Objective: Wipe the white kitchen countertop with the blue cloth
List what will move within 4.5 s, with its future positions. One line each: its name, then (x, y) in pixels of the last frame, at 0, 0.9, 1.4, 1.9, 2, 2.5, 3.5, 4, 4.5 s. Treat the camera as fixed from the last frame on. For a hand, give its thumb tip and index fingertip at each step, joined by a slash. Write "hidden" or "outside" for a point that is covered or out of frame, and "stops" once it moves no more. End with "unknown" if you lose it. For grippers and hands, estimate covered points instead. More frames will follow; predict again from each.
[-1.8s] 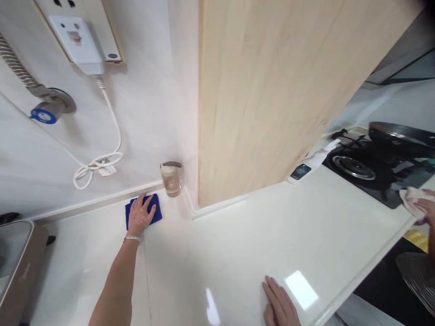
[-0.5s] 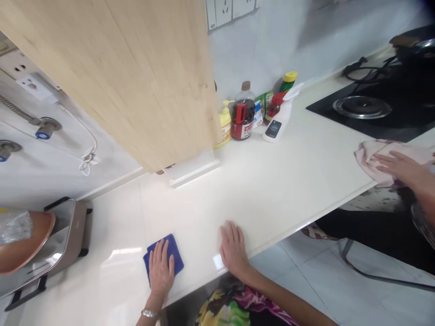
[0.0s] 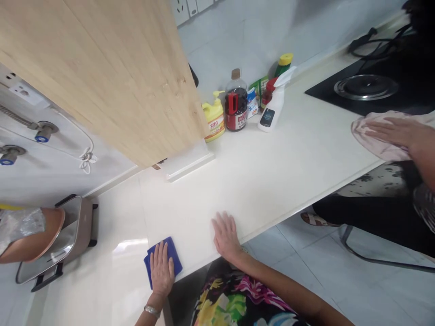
blue cloth: (163, 262) (202, 211) (201, 212) (233, 218) (241, 215) (287, 190) (252, 143) (224, 145) (224, 152)
left hand: (170, 259)/(168, 243) (210, 212)/(211, 199) (172, 205)/(169, 197) (172, 201)/(167, 194) stops
right hand: (215, 237)/(212, 220) (222, 228)/(218, 212) (194, 216)/(191, 203) (231, 224)/(225, 209) (239, 221)/(233, 206) (283, 193)/(281, 179) (242, 142)/(251, 135) (213, 148)/(213, 140) (219, 158)/(213, 152)

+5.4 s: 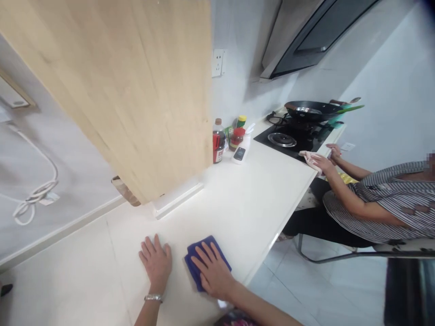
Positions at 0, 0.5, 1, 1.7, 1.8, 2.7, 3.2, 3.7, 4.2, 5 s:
blue cloth: (207, 263) (228, 246) (230, 207) (189, 233) (189, 241) (185, 284) (142, 277) (141, 229) (141, 231) outside
left hand: (164, 244)/(155, 236) (165, 247)/(157, 238) (165, 247)/(157, 237) (164, 248)/(158, 238) (165, 249)/(159, 239) (197, 280)/(193, 260) (155, 266)/(150, 251) (150, 221)/(146, 212) (151, 223)/(146, 214) outside
right hand: (203, 275)/(191, 256) (226, 253)/(218, 236) (225, 209)/(224, 199) (181, 241)/(179, 226) (179, 252)/(177, 235) (236, 250)/(229, 237) stops

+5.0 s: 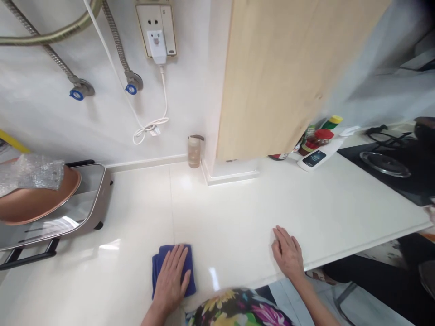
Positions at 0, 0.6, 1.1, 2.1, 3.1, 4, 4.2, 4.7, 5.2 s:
blue cloth: (173, 271) (168, 205) (174, 175) (211, 213) (165, 253) (120, 213) (131, 208) (178, 204) (216, 238)
left hand: (187, 269)/(189, 248) (179, 202)/(177, 191) (183, 171)/(180, 165) (224, 213)/(220, 200) (178, 250)/(176, 231) (130, 200)/(119, 198) (140, 196)/(129, 193) (189, 199)/(183, 190) (230, 241)/(228, 223)

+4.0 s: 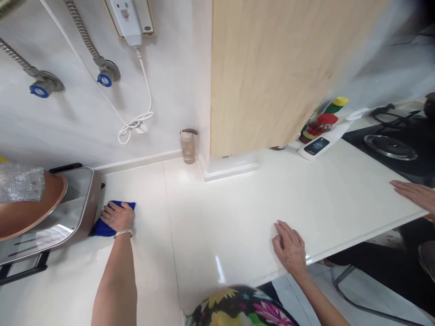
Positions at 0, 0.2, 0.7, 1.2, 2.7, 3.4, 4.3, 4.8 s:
blue cloth: (113, 218) (124, 212) (174, 204) (215, 238) (153, 178) (184, 189) (215, 256) (193, 205)
left hand: (123, 204)/(110, 202) (133, 199)/(122, 196) (185, 199)/(178, 189) (229, 240)/(227, 222) (162, 170)/(153, 165) (196, 187)/(194, 177) (231, 263)/(235, 241) (204, 203)/(203, 192)

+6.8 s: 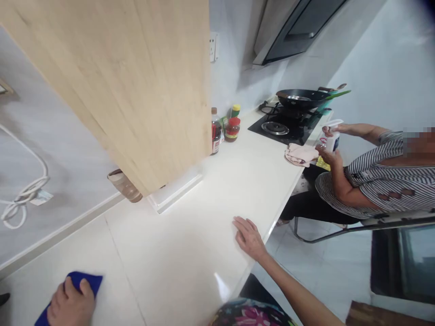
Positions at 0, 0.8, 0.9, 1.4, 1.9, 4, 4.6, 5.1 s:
blue cloth: hidden (173, 266) (188, 259) (224, 227) (234, 224) (212, 166) (252, 180) (269, 216)
right hand: (240, 233)/(232, 222) (241, 233)/(232, 221) (241, 233)/(232, 221) (247, 230)/(239, 221) (225, 230)/(218, 217) (207, 171)/(201, 166) (248, 184)/(242, 176) (262, 220)/(256, 207)

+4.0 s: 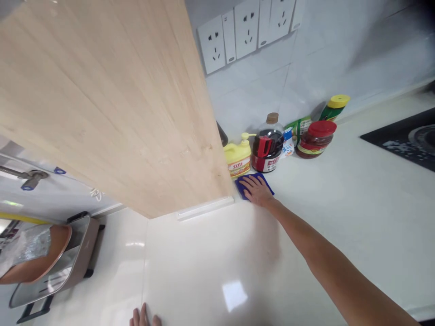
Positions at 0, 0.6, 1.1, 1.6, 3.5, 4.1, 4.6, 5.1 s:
blue cloth: (254, 187) (314, 235) (315, 309) (219, 296) (266, 195) (251, 208) (238, 260) (190, 289)
right hand: (245, 190)/(240, 182) (301, 237)/(296, 219) (298, 304)/(296, 279) (206, 309)/(203, 282) (254, 194)/(257, 184) (241, 214)/(237, 201) (227, 269)/(222, 249) (180, 307)/(174, 284)

